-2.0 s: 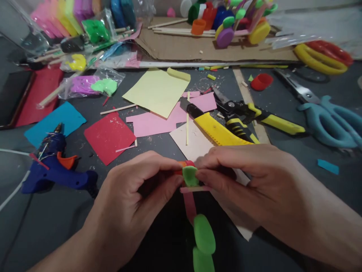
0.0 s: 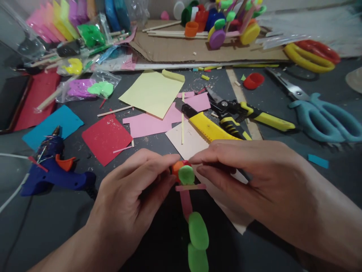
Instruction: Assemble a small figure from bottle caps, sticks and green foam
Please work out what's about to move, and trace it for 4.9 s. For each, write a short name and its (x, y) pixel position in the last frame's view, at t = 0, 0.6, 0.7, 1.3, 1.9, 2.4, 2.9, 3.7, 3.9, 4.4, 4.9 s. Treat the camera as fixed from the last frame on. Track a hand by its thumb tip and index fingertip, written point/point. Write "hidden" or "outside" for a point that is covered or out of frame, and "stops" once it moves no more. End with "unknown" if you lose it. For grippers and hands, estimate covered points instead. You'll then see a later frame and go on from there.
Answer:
left hand: (168, 172)/(181, 164) (170, 173)/(189, 169) (170, 173)/(187, 168) (171, 173)/(185, 164) (171, 177)/(183, 172) (179, 193)/(184, 157) (185, 182)/(188, 154) (211, 255)/(192, 188) (204, 259)/(196, 197) (211, 271)/(210, 214) (206, 264)/(233, 213)
right hand: (200, 165)/(191, 174) (200, 168)/(185, 174) (200, 167)/(185, 175) (204, 171)/(198, 177) (202, 173)/(195, 178) (213, 155)/(219, 174) (214, 148)/(213, 161) unknown

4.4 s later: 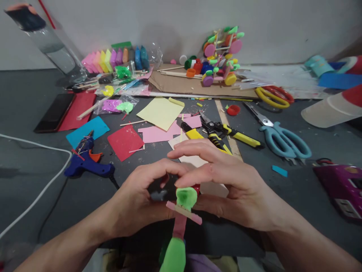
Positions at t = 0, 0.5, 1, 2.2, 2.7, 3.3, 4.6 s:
toy bike of bottle caps, sticks and green foam: (179, 228) (177, 223) (178, 208) (179, 211) (175, 216) (175, 220) (178, 226)
left hand: (189, 209)/(191, 181) (187, 207)/(199, 174) (182, 187)/(195, 170) (187, 190)/(196, 171) (187, 200)/(195, 179) (189, 207)/(199, 185) (189, 210)/(202, 176)
right hand: (186, 202)/(178, 189) (199, 189)/(189, 176) (193, 178)/(192, 180) (196, 178)/(189, 174) (199, 187)/(188, 190) (191, 185)/(176, 165) (197, 190)/(190, 195)

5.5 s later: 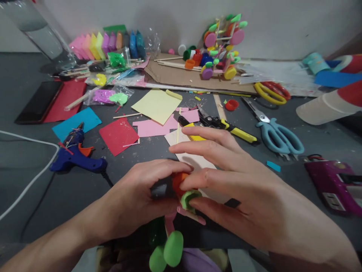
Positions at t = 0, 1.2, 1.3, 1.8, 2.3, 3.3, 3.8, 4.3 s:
toy bike of bottle caps, sticks and green foam: (173, 223) (168, 203) (170, 203) (173, 202) (172, 203) (168, 184) (169, 183) (168, 181)
left hand: (181, 204)/(197, 176) (175, 182)/(181, 152) (175, 182)/(182, 153) (175, 179)/(182, 154) (176, 181)/(184, 157) (160, 158)/(167, 149) (168, 154)/(173, 154) (166, 155)/(175, 154)
right hand: (193, 189)/(186, 195) (192, 170)/(180, 157) (189, 168)/(184, 162) (189, 165)/(188, 172) (189, 164)/(189, 170) (187, 153)/(180, 157) (180, 155)/(177, 161) (184, 154)/(182, 163)

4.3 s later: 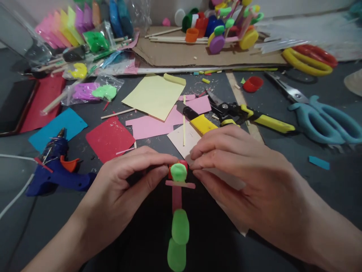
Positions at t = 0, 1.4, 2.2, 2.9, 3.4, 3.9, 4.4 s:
toy bike of bottle caps, sticks and green foam: (178, 208) (179, 203) (179, 204) (180, 205) (181, 204) (176, 181) (153, 142)
left hand: (170, 165)/(183, 163) (167, 167)/(186, 160) (171, 172)/(188, 162) (181, 191)/(190, 162) (180, 179)/(186, 160) (170, 162)/(168, 138) (133, 128)/(129, 109)
right hand: (198, 165)/(195, 177) (192, 186)/(200, 184) (186, 186)/(197, 189) (192, 186)/(199, 179) (219, 140)/(219, 156) (211, 142)/(213, 139) (170, 161)/(171, 138)

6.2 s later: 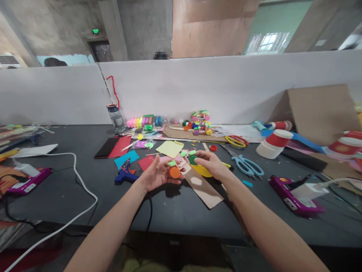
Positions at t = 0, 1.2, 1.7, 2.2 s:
toy bike of bottle caps, sticks and green foam: (182, 164) (169, 164) (169, 167) (175, 164)
left hand: (170, 158)/(180, 163) (172, 166)/(175, 165) (173, 164)/(178, 160) (162, 158)/(168, 158)

